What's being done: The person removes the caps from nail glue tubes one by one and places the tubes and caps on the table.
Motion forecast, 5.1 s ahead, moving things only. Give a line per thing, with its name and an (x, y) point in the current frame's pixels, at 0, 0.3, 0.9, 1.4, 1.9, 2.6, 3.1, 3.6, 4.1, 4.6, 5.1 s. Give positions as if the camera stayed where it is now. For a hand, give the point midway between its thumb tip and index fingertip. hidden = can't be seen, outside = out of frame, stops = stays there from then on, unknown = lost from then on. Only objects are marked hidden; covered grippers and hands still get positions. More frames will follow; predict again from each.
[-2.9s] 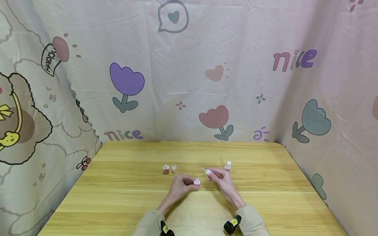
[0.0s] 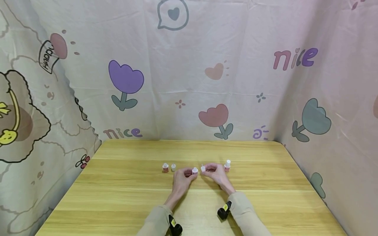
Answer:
left hand: (193, 174) (192, 173) (191, 172) (191, 171) (190, 170) (190, 170) (190, 169) (190, 169) (189, 169) stops

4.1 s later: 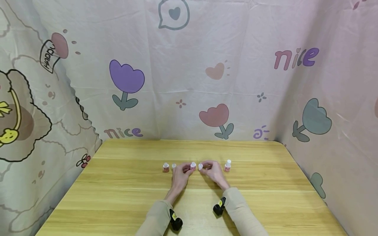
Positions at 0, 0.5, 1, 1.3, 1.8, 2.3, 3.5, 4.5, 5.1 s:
left hand: (190, 169) (188, 169) (187, 169) (186, 170) (186, 173) (190, 178) (206, 178) (216, 172) (221, 169)
right hand: (196, 170) (198, 170) (201, 170) (202, 171) (206, 172) (212, 175) (226, 175) (233, 173) (234, 173)

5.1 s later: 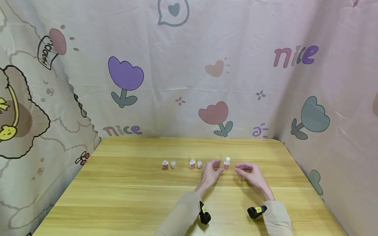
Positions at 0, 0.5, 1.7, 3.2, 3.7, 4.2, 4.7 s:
nail glue tube with pink label: (227, 165) (226, 165) (223, 167) (210, 176) (204, 177) stops
white nail glue cap: (228, 159) (228, 159) (224, 163) (211, 172) (206, 172) stops
left hand: (220, 166) (224, 165) (222, 168) (208, 179) (203, 181) (201, 181) (200, 182)
right hand: (233, 170) (233, 171) (231, 171) (209, 175) (203, 176) (199, 177) (198, 177)

